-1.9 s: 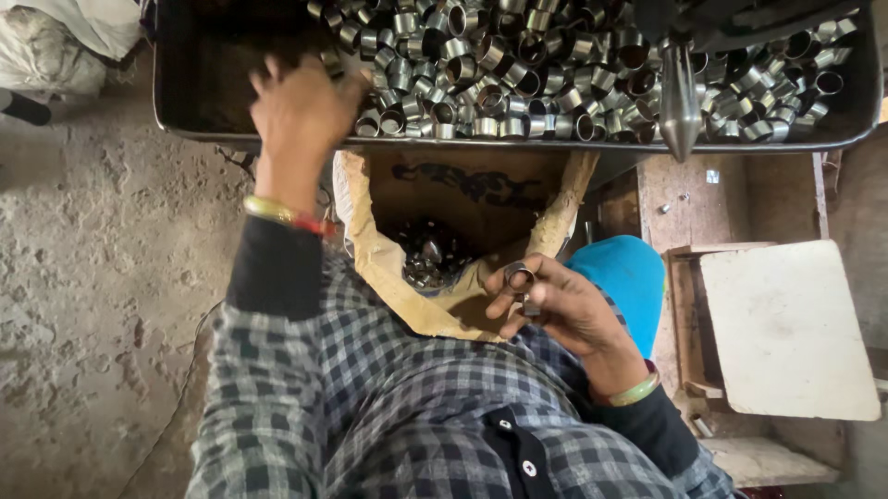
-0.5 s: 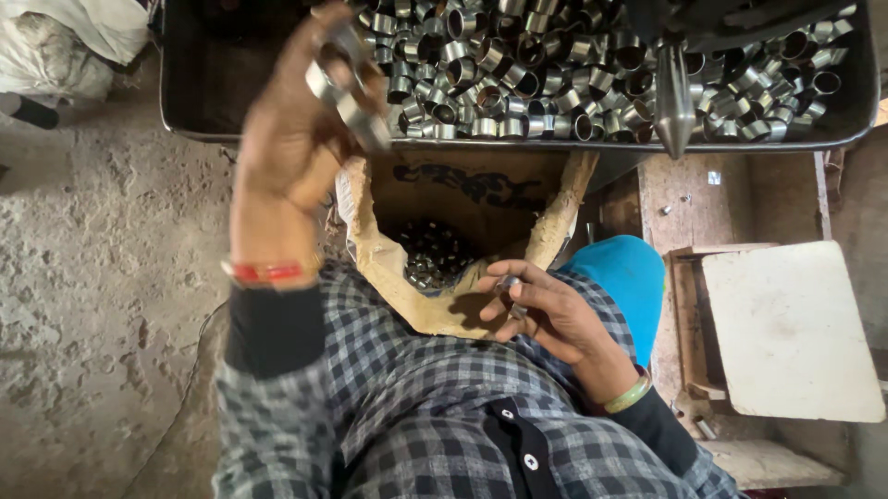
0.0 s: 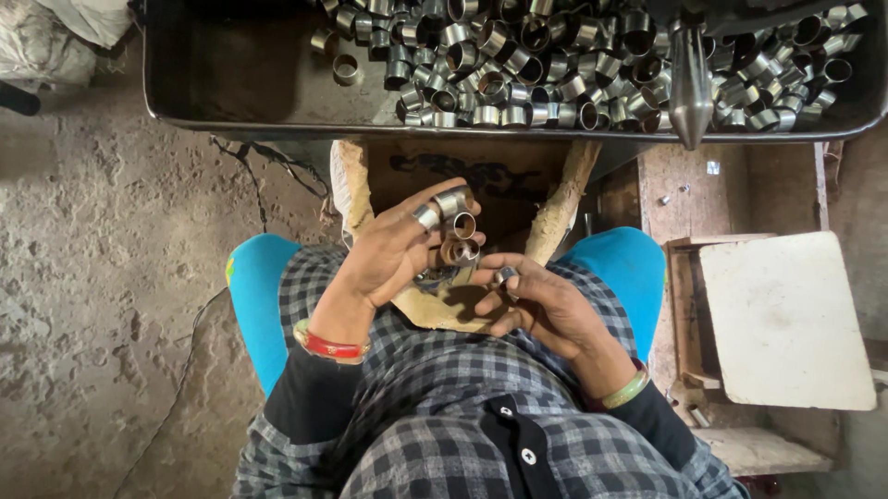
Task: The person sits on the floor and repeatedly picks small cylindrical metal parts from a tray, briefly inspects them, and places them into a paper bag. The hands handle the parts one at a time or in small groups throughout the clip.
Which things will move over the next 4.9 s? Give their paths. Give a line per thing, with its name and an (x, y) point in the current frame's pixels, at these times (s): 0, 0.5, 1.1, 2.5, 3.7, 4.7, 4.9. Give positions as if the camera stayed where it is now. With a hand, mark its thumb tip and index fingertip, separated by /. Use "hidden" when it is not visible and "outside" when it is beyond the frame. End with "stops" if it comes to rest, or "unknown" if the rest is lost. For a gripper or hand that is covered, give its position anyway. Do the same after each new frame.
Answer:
small bunch of metal rings: (506, 281) (487, 284) (513, 270) (499, 275) (488, 282) (511, 275) (504, 277)
handful of metal rings: (452, 226) (462, 253) hidden hidden hidden hidden hidden
left hand: (428, 201)/(458, 184) (453, 256)/(467, 219) (389, 150)/(405, 128) (486, 273)/(485, 251) (395, 114)/(371, 53) (542, 244)/(525, 210) (532, 233)/(509, 202)
right hand: (511, 274)/(485, 260) (500, 276)/(471, 264) (528, 251)/(500, 255) (509, 276)/(490, 257) (509, 279)/(482, 264) (531, 245)/(497, 238) (525, 251)/(496, 242)

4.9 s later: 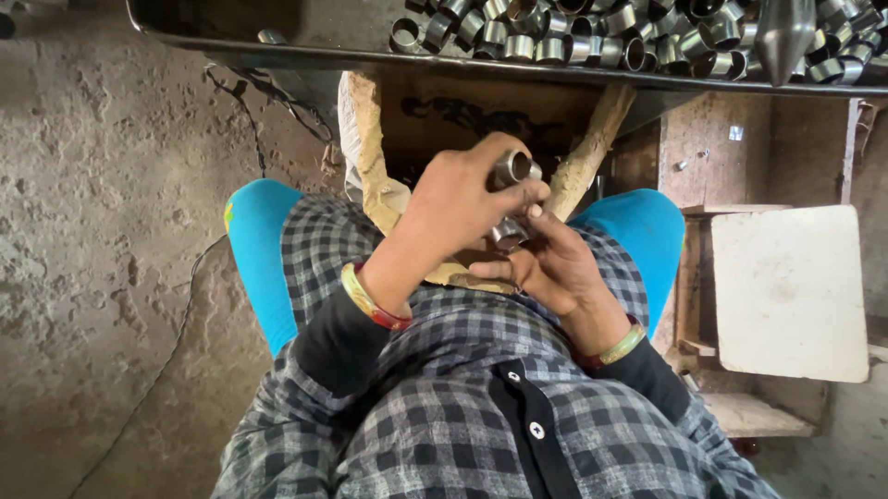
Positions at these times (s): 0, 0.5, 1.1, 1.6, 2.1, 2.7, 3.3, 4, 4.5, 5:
handful of metal rings: (516, 169) (435, 197) (452, 201) hidden hidden hidden hidden hidden hidden hidden
handful of metal rings: hidden hidden hidden hidden hidden outside (485, 221) (493, 216) hidden hidden
left hand: (543, 185)/(520, 151) (426, 124)/(447, 145) (470, 163)/(478, 180) (541, 244)/(514, 178) (410, 48)/(411, 30) outside (476, 232)/(494, 197) (462, 206)/(473, 186) (499, 229)/(524, 198) (450, 55)/outside
right hand: (533, 206)/(502, 196) (565, 178)/(497, 179) (527, 202)/(500, 172) (530, 194)/(500, 197) (496, 218)/(481, 209) (496, 221)/(479, 214) (541, 202)/(506, 178) (536, 195)/(503, 170) (531, 189)/(507, 185) (517, 202)/(492, 207)

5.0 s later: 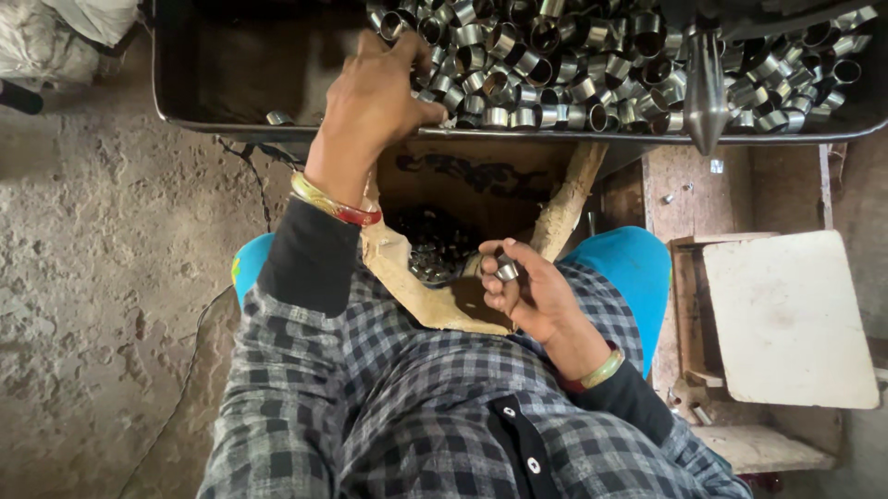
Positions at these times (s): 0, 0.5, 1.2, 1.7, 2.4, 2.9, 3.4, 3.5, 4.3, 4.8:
handful of metal rings: hidden (401, 78) (472, 254) hidden hidden hidden hidden hidden hidden hidden
handful of metal rings: hidden hidden hidden hidden hidden hidden (346, 13) (345, 25) (443, 199) (456, 247)
left hand: (439, 115)/(418, 60) (412, 85)/(397, 51) (449, 228)/(480, 229) (453, 221)/(452, 187) (450, 97)/outside (410, 103)/(407, 27) outside (312, 0)/outside (410, 213)/(447, 157) (443, 253)/(465, 230)
right hand: (509, 243)/(486, 249) (515, 238)/(486, 247) (508, 249)/(500, 216) (662, 174)/(668, 153) (625, 135)/(719, 48) (638, 125)/(736, 49) (651, 111)/(728, 51) (653, 113)/(729, 57) (655, 114)/(733, 61) (646, 121)/(733, 47)

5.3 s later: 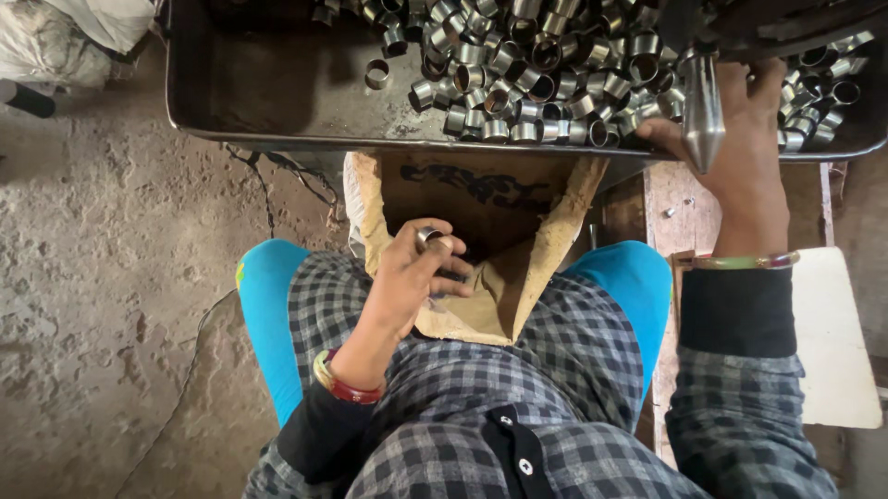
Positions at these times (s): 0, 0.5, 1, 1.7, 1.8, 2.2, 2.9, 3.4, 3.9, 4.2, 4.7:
handful of metal rings: (430, 241) (451, 273) (453, 273) (482, 272) (480, 278) (483, 271) (462, 276) (467, 274) hidden hidden hidden
small bunch of metal rings: hidden hidden hidden (511, 230) (491, 233) (519, 225) (533, 246) (542, 249) (551, 252) (536, 266) (529, 274)
left hand: (445, 240)/(448, 229) (441, 238)/(457, 235) (438, 238)/(459, 241) (451, 234)/(487, 234) (450, 238)/(482, 238) (463, 243)/(491, 239) (441, 232)/(483, 233) (485, 258)/(488, 242) (449, 230)/(446, 213) (427, 103)/(387, 57) (408, 124)/(372, 56)
right hand: (638, 132)/(724, 40) (609, 48)/(645, 33) outside (517, 204)/(500, 214) (490, 222)/(479, 232) (518, 219)/(504, 222) (530, 224)/(522, 232) (509, 267)/(512, 266) (581, 212)/(540, 231) (562, 228)/(521, 239) (545, 234)/(508, 254)

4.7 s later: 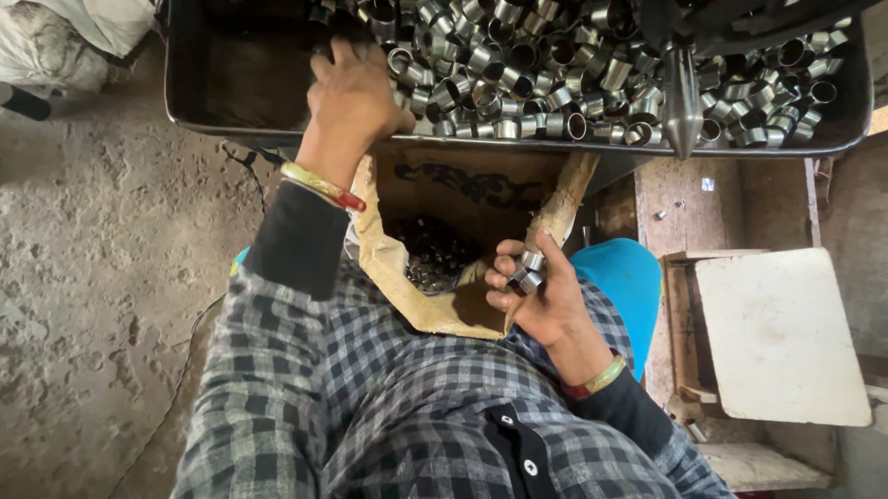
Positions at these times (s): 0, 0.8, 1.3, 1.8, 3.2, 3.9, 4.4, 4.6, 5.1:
small bunch of metal rings: (527, 272) (504, 268) (510, 283) (515, 297) (511, 309) (512, 288) (529, 285) stops
handful of metal rings: hidden (477, 216) (510, 244) hidden hidden hidden hidden hidden hidden
handful of metal rings: hidden hidden hidden hidden (354, 73) (475, 254) (479, 250) (473, 247) (460, 257)
left hand: (408, 123)/(373, 56) (495, 223)/(490, 187) (513, 263)/(513, 221) (386, 15)/outside (347, 48)/(347, 28) (464, 239)/(485, 224) (453, 263)/(486, 215) (448, 260)/(482, 209) (453, 260)/(462, 225)
right hand: (543, 231)/(507, 251) (530, 234)/(482, 233) (542, 220)/(494, 224) (507, 267)/(492, 279) (498, 274)/(482, 284) (504, 248)/(490, 255) (526, 243)/(500, 245) (529, 244)/(498, 243) (520, 255)/(505, 250)

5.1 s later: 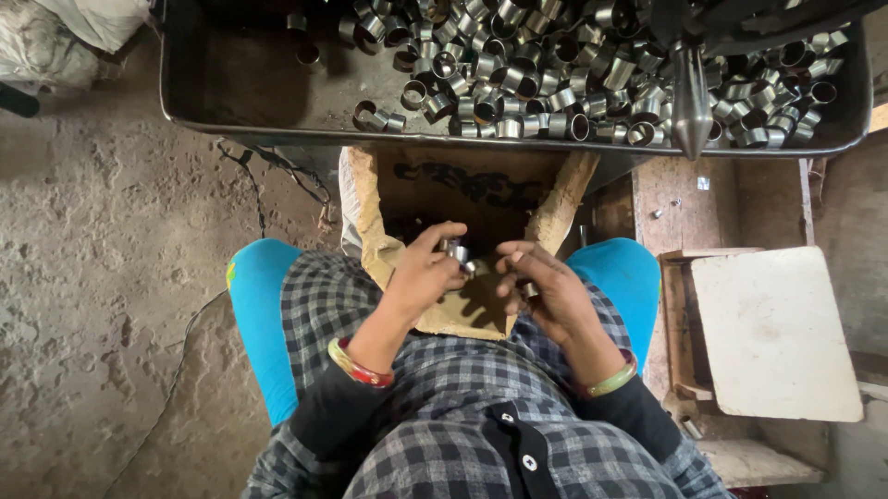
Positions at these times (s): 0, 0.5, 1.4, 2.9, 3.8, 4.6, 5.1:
small bunch of metal rings: (527, 288) hidden hidden (488, 288) (519, 267) (506, 284) (505, 286)
handful of metal rings: hidden hidden hidden (401, 77) (448, 247) hidden hidden
left hand: (452, 259)/(461, 224) (453, 251)/(459, 234) (503, 284)/(510, 247) (406, 103)/(394, 86) (428, 214)/(465, 220) (476, 273)/(471, 261) (447, 145)/(442, 133)
right hand: (518, 255)/(504, 249) (486, 272)/(466, 274) (505, 254)/(486, 252) (494, 262)/(469, 268) (531, 241)/(503, 253) (507, 259)/(485, 268) (511, 256)/(486, 263)

